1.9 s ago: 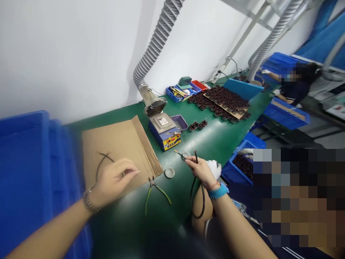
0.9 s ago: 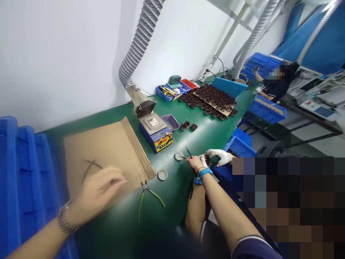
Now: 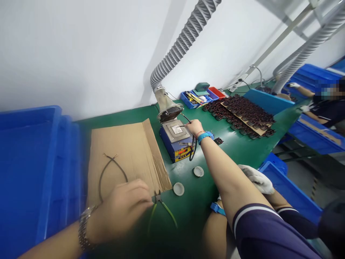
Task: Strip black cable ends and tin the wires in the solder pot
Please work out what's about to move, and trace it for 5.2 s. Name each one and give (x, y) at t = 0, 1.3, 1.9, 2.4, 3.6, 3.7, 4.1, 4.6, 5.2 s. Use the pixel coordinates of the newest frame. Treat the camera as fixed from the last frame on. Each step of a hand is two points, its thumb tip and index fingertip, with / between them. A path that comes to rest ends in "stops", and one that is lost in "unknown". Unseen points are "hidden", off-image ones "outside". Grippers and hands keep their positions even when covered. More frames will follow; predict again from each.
black cable with stripped ends: (192, 153) (184, 225) (156, 182) (152, 210) (192, 205) (191, 205) (192, 207) (171, 197) (159, 212)
left hand: (147, 200)/(151, 206) (151, 201)/(153, 205) (152, 193)/(159, 182) (147, 185)/(153, 181) (144, 184)/(145, 192) (144, 185)/(145, 193) (144, 185)/(144, 193) (146, 186)/(150, 184) (144, 186)/(142, 190)
right hand: (186, 126)/(186, 127) (181, 174)/(178, 171) (155, 180)/(154, 166) (154, 203)/(154, 198) (158, 200)/(158, 206) (157, 201)/(158, 206) (157, 202)/(157, 207) (166, 199)/(162, 197) (155, 212)/(152, 208)

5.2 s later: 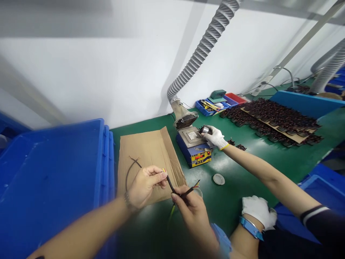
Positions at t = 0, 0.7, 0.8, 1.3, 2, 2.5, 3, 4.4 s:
black cable with stripped ends: (179, 194) (185, 200) (185, 202) (197, 204) (199, 205) (202, 205) (204, 205) (238, 200)
left hand: (167, 173)/(165, 177) (169, 177)/(166, 181) (168, 177)/(166, 180) (159, 164)/(159, 168) (166, 179)/(166, 185) (167, 184)/(169, 183) stops
right hand: (176, 195)/(173, 193) (180, 198)/(175, 195) (177, 200)/(175, 195) (189, 201)/(183, 198) (190, 205)/(186, 201) (195, 204)/(190, 201) (196, 204)/(191, 200) (225, 185)/(228, 190)

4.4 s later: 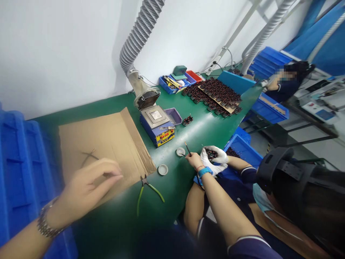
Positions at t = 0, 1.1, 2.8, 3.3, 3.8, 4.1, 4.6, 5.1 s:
black cable with stripped ends: (194, 164) (178, 112) (187, 214) hidden hidden hidden hidden hidden
black cable with stripped ends: hidden hidden (102, 199) outside hidden hidden hidden hidden
left hand: (116, 178)/(118, 178) (121, 178)/(125, 179) (122, 192)/(118, 190) outside unknown
right hand: (185, 156)/(187, 158) (162, 108)/(162, 109) (178, 190)/(166, 179) unknown

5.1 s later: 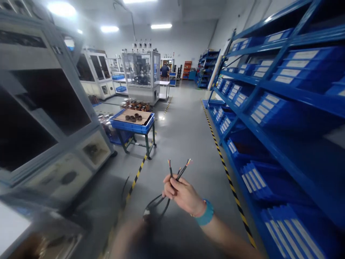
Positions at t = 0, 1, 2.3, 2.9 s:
black cable with stripped ends: (170, 193) (203, 102) (203, 84) (204, 80)
black cable with stripped ends: (167, 206) (186, 106) (203, 84) (204, 80)
right hand: (172, 178)/(167, 182) (201, 100)/(201, 102) (202, 84)/(202, 86) (203, 81)/(203, 82)

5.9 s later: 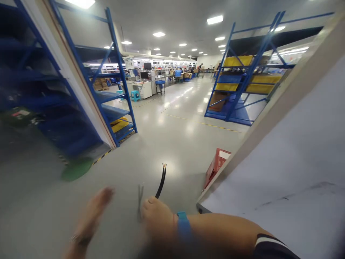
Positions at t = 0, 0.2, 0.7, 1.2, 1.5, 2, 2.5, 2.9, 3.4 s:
black cable with stripped ends: (159, 191) (166, 151) (170, 110) (193, 99) (211, 96) (235, 92) (272, 91) (301, 90) outside
black cable with stripped ends: (158, 191) (165, 151) (170, 110) (193, 99) (211, 96) (235, 92) (272, 91) (300, 90) outside
right hand: (143, 227)/(146, 225) (154, 173)/(156, 173) (172, 114)/(171, 116) (195, 96)/(194, 98) (214, 93)/(213, 95) (237, 89)/(236, 91) (276, 89)/(275, 91) (304, 88)/(304, 89) outside

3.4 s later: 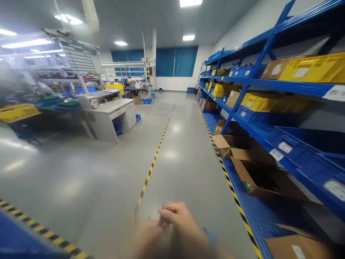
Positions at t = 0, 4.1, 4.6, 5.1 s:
black cable with stripped ends: (161, 219) hidden (123, 85) (114, 85)
black cable with stripped ends: (160, 219) hidden (123, 85) (114, 85)
left hand: (164, 228)/(165, 237) (131, 85)/(131, 86) (123, 84)/(123, 86) (114, 86)/(115, 88)

